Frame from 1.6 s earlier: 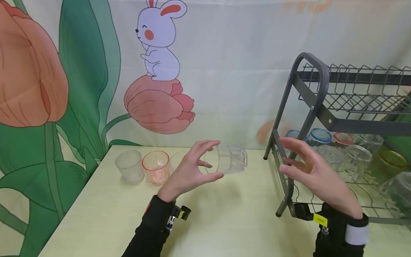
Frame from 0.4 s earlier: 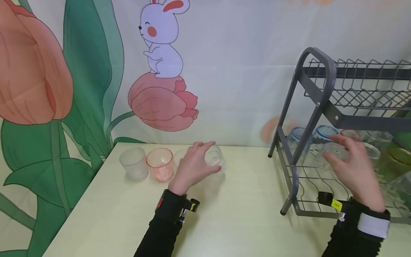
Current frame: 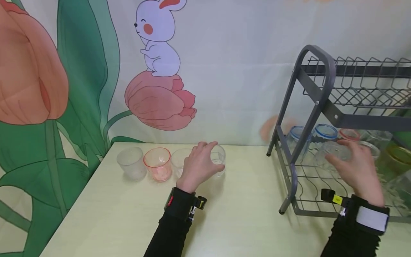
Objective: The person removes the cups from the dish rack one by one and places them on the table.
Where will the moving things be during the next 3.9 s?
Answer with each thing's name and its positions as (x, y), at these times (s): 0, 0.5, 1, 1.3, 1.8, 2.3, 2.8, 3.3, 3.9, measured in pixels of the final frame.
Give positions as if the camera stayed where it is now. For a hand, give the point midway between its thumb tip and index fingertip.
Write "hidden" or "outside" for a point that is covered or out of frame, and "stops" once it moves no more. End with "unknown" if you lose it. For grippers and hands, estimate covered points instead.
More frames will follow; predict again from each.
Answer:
clear faceted tumbler: (216, 160) (213, 164) (214, 164) (213, 164) (213, 164) (207, 167) stops
clear glass with fluted base: (329, 157) (327, 157) (328, 158) (327, 159) (326, 160) (334, 159) (338, 157) (343, 160) (317, 158)
left hand: (214, 151) (212, 154) (212, 156) (212, 156) (212, 156) (212, 153) (214, 156) (217, 157) (228, 152)
right hand: (314, 145) (310, 146) (312, 147) (311, 146) (310, 147) (321, 144) (331, 143) (342, 148) (320, 147)

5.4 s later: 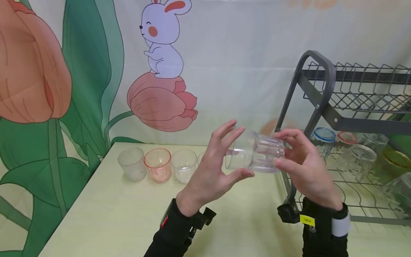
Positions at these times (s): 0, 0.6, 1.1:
clear glass with fluted base: (255, 152) (246, 151) (237, 158)
left hand: (240, 150) (234, 146) (231, 153)
right hand: (263, 145) (255, 146) (281, 145)

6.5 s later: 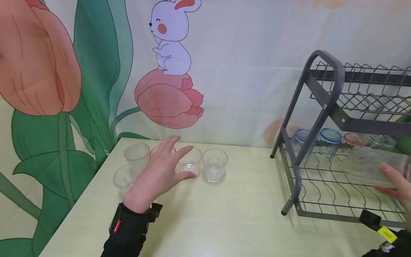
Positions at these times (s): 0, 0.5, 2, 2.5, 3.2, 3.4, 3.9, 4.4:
tall smooth clear glass: (378, 168) (346, 162) (260, 162) (253, 162) (231, 169) (221, 169) (194, 172) (171, 175)
left hand: (190, 158) (200, 153) (223, 160) (228, 159) (218, 164) (211, 163) (190, 165) (173, 168)
right hand: (366, 153) (338, 155) (259, 154) (252, 154) (280, 160) (300, 158) (309, 151) (307, 140)

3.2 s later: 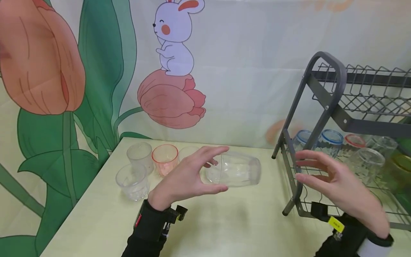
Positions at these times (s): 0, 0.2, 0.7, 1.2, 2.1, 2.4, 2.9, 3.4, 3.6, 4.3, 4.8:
tall smooth clear glass: (234, 169) (224, 169) (197, 172) (175, 175) (170, 182) stops
tall blue-tinted glass: (303, 144) (303, 144) (303, 144) (303, 144) (304, 147) (301, 145) (300, 146) (304, 149) (307, 150) (328, 157) (351, 155)
left hand: (220, 164) (213, 163) (192, 165) (176, 168) (173, 172) (171, 170) (171, 169) (171, 170) (171, 170) (171, 168) (183, 170)
right hand: (282, 160) (302, 159) (311, 152) (308, 140) (291, 135) (284, 135) (282, 136) (287, 137) (290, 140) (320, 146) (347, 146)

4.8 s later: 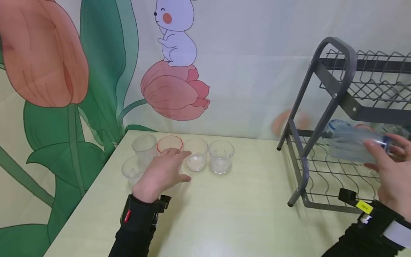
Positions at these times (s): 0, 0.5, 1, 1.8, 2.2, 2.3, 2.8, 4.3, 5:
tall blue-tinted glass: (358, 146) (352, 138) (356, 139) (322, 138) (296, 141) (290, 143) (275, 143) (218, 159) (201, 165)
left hand: (187, 162) (201, 159) (216, 159) (240, 150) (252, 151) (253, 151) (252, 152) (216, 156) (202, 160)
right hand: (355, 137) (349, 132) (352, 132) (326, 128) (299, 127) (292, 127) (278, 128) (330, 130) (352, 133)

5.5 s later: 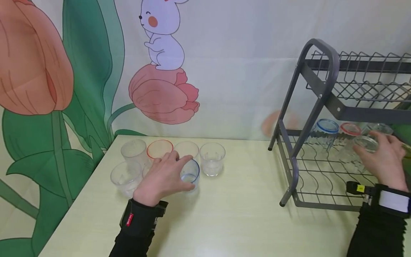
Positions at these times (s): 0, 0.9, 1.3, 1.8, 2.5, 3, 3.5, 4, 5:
clear ribbed tumbler: (357, 153) (353, 154) (352, 155) (351, 155) (353, 153) (338, 150) (331, 149) (301, 149) (267, 147)
left hand: (190, 167) (190, 169) (189, 168) (190, 169) (195, 168) (198, 168) (208, 167) (215, 165) (240, 148)
right hand: (345, 138) (336, 141) (339, 141) (338, 142) (345, 135) (339, 133) (331, 134) (307, 135) (267, 135)

